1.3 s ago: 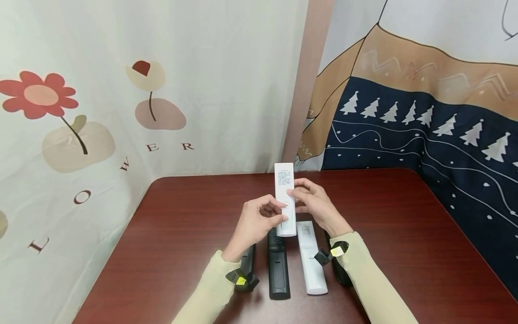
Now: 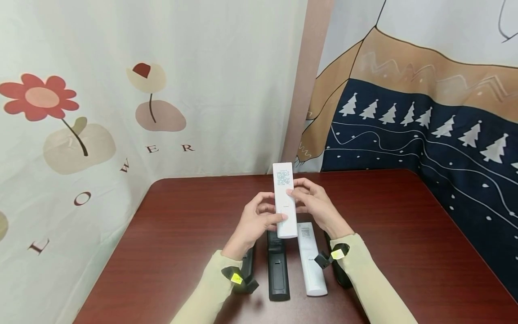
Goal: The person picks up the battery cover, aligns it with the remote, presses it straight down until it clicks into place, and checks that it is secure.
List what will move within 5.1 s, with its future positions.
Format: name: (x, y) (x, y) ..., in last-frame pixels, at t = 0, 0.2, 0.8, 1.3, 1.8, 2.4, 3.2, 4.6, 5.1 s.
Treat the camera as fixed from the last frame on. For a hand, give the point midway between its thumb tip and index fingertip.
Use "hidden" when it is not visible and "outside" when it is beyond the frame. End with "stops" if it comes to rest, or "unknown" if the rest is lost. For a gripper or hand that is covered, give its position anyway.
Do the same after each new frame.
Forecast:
white remote control with QR code: (285, 200) (285, 201) (285, 200) (286, 200) (286, 201) (293, 204) (328, 212) (372, 246) (371, 248)
left hand: (275, 207) (275, 208) (275, 206) (275, 208) (275, 209) (283, 209) (318, 218) unknown
right hand: (282, 188) (281, 189) (282, 188) (283, 188) (282, 188) (290, 191) (324, 199) (367, 232) (366, 236)

